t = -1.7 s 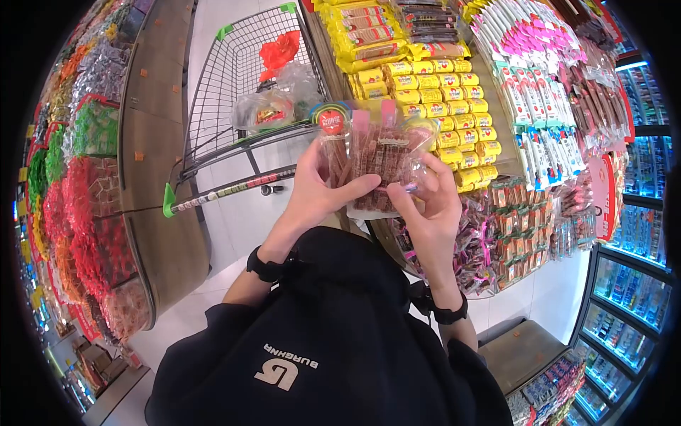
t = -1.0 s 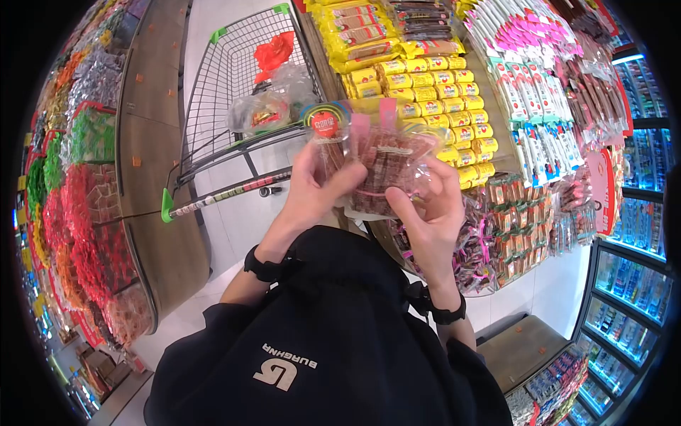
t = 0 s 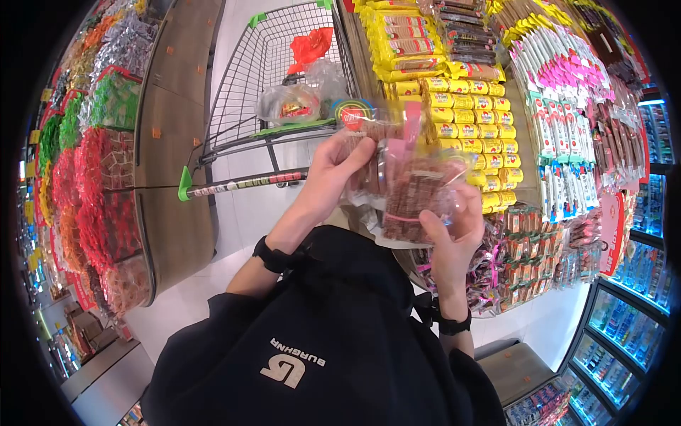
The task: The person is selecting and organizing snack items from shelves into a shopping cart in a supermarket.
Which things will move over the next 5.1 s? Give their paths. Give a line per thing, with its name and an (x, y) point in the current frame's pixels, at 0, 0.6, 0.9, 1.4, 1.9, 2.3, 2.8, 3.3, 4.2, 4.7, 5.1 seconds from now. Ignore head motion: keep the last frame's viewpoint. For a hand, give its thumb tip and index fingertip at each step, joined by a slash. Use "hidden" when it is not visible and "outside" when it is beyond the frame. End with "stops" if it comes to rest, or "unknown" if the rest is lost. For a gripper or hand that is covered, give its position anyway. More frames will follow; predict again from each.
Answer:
clear bag of brown snack strips: (420, 198) (389, 172) (358, 162) (352, 156) (369, 160) (376, 164) (380, 166) (380, 166) (428, 168) (406, 160) (429, 170)
clear bag of brown snack strips: (372, 152) (329, 106) (313, 96) (315, 92) (334, 93) (340, 96) (347, 99) (352, 100) (415, 120) (426, 117) (438, 144)
left hand: (362, 138)/(377, 129) (344, 104)/(384, 118) (350, 117)/(385, 116) (349, 111)/(393, 115) (365, 110)/(406, 120) (369, 110)/(409, 125) (358, 106)/(402, 126) (348, 99)/(393, 123) (416, 143)/(423, 128) (420, 159)/(426, 138) (431, 173)/(438, 151)
right hand: (419, 214)/(452, 181) (391, 189)/(432, 151) (357, 182)/(402, 141) (349, 176)/(396, 136) (367, 179)/(416, 144) (374, 183)/(423, 150) (376, 186)/(426, 155) (377, 187)/(429, 156) (442, 193)/(462, 178) (400, 194)/(432, 168) (402, 208)/(466, 181)

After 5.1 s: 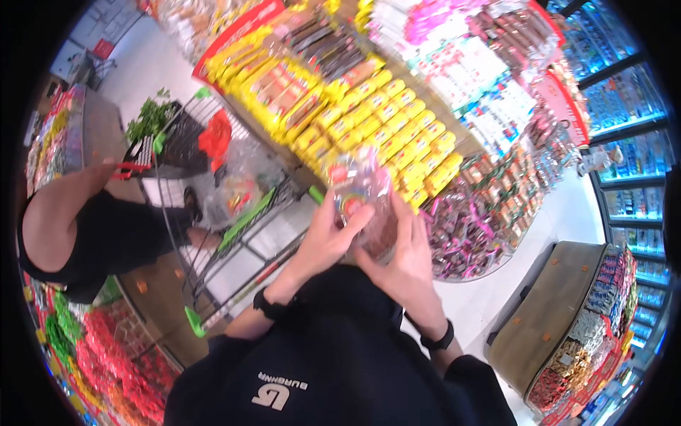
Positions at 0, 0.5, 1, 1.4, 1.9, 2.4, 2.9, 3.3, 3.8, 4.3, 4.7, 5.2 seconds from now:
clear bag of brown snack strips: (365, 202) (491, 171) (525, 19) (512, 21) (513, 21) (513, 21) (513, 21) (513, 21) hidden hidden hidden hidden
clear bag of brown snack strips: (356, 179) (396, 192) (375, 192) (379, 187) (400, 155) (433, 155) (456, 167) (489, 106) (517, 13) (517, 18) (517, 19) (511, 25)
left hand: (366, 209)/(362, 182) (401, 197)/(402, 181) (378, 194)/(374, 176) (383, 192)/(380, 175) (392, 162)/(394, 151) (433, 181)/(426, 149) (445, 180)/(429, 153) (425, 170)/(418, 149) (398, 161)/(398, 154) (402, 166)/(401, 160) (394, 184)/(393, 181) (294, 239)/(290, 229)
right hand: (364, 249)/(398, 194) (486, 204)/(508, 157) (541, 39)/(543, 26) (532, 33)/(530, 24) (477, 130)/(480, 101) (435, 180)/(448, 141) (458, 160)/(467, 134) (507, 116)/(504, 87) (535, 21)/(532, 12) (531, 21)/(530, 13) (526, 21)/(528, 15) (532, 31)/(534, 13)

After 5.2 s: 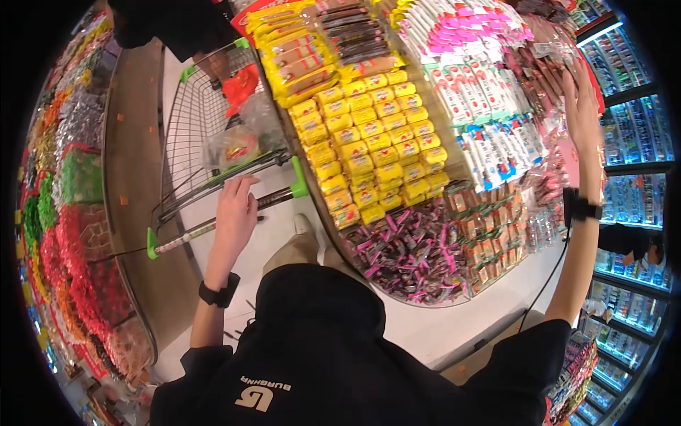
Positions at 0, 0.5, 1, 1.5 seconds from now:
wire shopping cart with green corners: (223, 138) (216, 148) (203, 163) (196, 175)
left hand: (255, 194)/(255, 184) (237, 221)/(232, 219) (235, 233)/(231, 226) (223, 249)/(221, 241)
right hand: (565, 76)/(574, 60) (316, 239)/(306, 207) (249, 231)/(245, 215) (233, 248)/(231, 237)

